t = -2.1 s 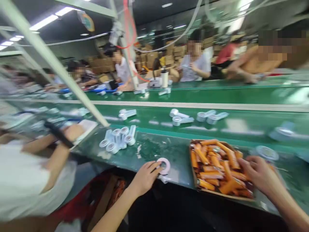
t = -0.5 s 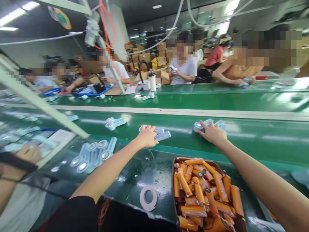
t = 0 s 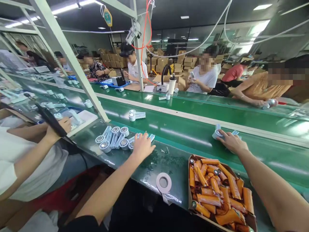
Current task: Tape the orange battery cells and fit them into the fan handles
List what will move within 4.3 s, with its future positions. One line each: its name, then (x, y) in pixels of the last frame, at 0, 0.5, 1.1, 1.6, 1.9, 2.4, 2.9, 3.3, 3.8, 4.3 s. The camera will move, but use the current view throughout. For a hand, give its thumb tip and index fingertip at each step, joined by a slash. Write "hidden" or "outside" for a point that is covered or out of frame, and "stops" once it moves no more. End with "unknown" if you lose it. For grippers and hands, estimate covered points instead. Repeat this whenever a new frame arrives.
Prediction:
white tape roll: (164, 182) (164, 182) (164, 182) (164, 182) (166, 176) (177, 182) (178, 192) (191, 204) (200, 205) (185, 154)
pair of light blue fan shells: (144, 140) (143, 143) (142, 141) (137, 140) stops
pair of light blue fan shells: (219, 133) (203, 130) (183, 125) (152, 142) (152, 138) stops
light blue fan shell: (235, 134) (215, 130) (192, 124) (176, 138) (164, 149) stops
orange battery cell: hidden hidden hidden hidden hidden hidden (211, 192) (224, 211) (232, 208) outside
left hand: (154, 147)/(150, 144) (150, 168)/(152, 160) (145, 150)/(146, 141) (156, 178)/(158, 163) (161, 181)/(163, 179) (168, 191)/(177, 191) (167, 196)/(184, 196) (175, 199)/(190, 210) (198, 216)/(209, 217) (188, 165)/(184, 162)

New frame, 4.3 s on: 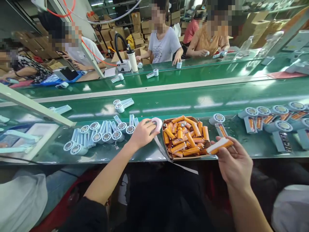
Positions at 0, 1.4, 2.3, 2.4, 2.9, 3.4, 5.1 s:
white tape roll: (156, 125) (191, 137) (191, 137) (191, 137) (191, 137) (191, 137) (142, 141)
light blue fan shell: (137, 122) (155, 121) (174, 112) (173, 112) (175, 111) (174, 106) (188, 95)
orange battery cell: (220, 146) (248, 166) (179, 106) (179, 106) (179, 109) hidden (191, 92)
left hand: (159, 132)/(157, 131) (146, 130)/(152, 125) (172, 113)/(172, 113) (172, 110)/(172, 111) (176, 110)/(173, 109) (174, 103)/(174, 104) (147, 144)/(149, 142)
right hand: (218, 147)/(225, 139) (234, 163)/(236, 153) (177, 109)/(175, 106) (177, 110)/(175, 107) (178, 112)/(175, 110) (179, 102)/(178, 101) (184, 148)/(186, 144)

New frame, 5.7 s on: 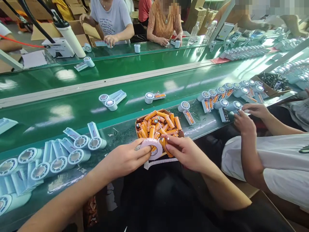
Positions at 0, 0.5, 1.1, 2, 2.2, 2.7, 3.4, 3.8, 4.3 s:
white tape roll: (151, 149) (166, 144) (165, 131) (165, 131) (165, 131) (162, 130) (143, 136) (146, 141) (149, 142)
light blue fan shell: (115, 101) (115, 101) (123, 104) (126, 105) (130, 104) (134, 100) stops
orange battery cell: (168, 147) (224, 102) (159, 91) (134, 103) (132, 105) (141, 102) stops
orange battery cell: hidden hidden hidden hidden hidden hidden (172, 119) (168, 128) (161, 136)
left hand: (141, 155)/(151, 156) (164, 159)/(168, 148) (121, 110)/(125, 109) (132, 104)/(129, 102) (130, 100)/(131, 99) (160, 136)/(163, 132) (140, 144)/(144, 138) (139, 147)/(147, 144) (136, 147)/(148, 147)
right hand: (165, 148)/(158, 142) (217, 109)/(224, 103) (166, 101)/(169, 91) (130, 111)/(131, 108) (136, 104)/(133, 104) (165, 147)/(169, 154) (168, 122)/(165, 118) (169, 131)/(164, 130) (161, 145)/(155, 132)

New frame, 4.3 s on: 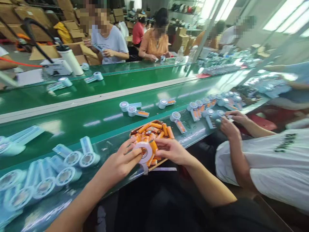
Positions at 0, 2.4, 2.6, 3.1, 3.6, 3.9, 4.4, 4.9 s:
white tape roll: (142, 152) (150, 140) stops
light blue fan shell: (129, 106) (123, 116) (123, 117) (130, 112) (128, 109) (129, 109) (132, 108) (135, 110)
orange battery cell: (154, 146) (127, 112) (126, 114) (133, 112) hidden hidden hidden (142, 108)
left hand: (130, 158)/(142, 158) (124, 120)/(126, 119) (122, 119)/(125, 120) (127, 112)/(128, 114) (125, 105)/(126, 107) (128, 106)/(128, 106) (131, 105)/(131, 105) (133, 106)/(135, 106)
right hand: (154, 154)/(148, 143) (128, 114)/(128, 110) (128, 115)/(128, 112) (130, 112)/(133, 110) (128, 115)/(128, 111) (130, 114)/(130, 110) (134, 111)/(132, 108) (143, 111)/(143, 108)

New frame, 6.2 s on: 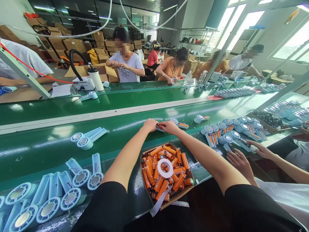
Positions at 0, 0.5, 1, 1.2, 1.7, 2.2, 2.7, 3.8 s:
white tape roll: (165, 168) (165, 168) (165, 168) (159, 166) (140, 176) (156, 187) (158, 181) (152, 180)
light blue fan shell: (158, 128) (156, 126) (169, 128) stops
light blue fan shell: (91, 139) (91, 139) (91, 139) (91, 139) (91, 139) (91, 139) (91, 139) (123, 138)
orange battery cell: (161, 128) (166, 128) (174, 130) stops
orange battery cell: hidden hidden hidden hidden (184, 158) (189, 170) (173, 177) (144, 134)
left hand: (159, 128)/(157, 126) (160, 123)/(157, 122) (160, 180)/(167, 170) (159, 176)/(163, 172) (135, 184)/(141, 180) (150, 192)/(159, 191) (155, 190)/(162, 187) (118, 142)/(124, 140)
right hand: (160, 127)/(157, 126) (158, 131)/(157, 129) (185, 164)/(190, 174) (179, 183)/(172, 168) (181, 159)/(182, 153) (184, 172)/(192, 170) (167, 188)/(165, 171) (141, 136)/(145, 126)

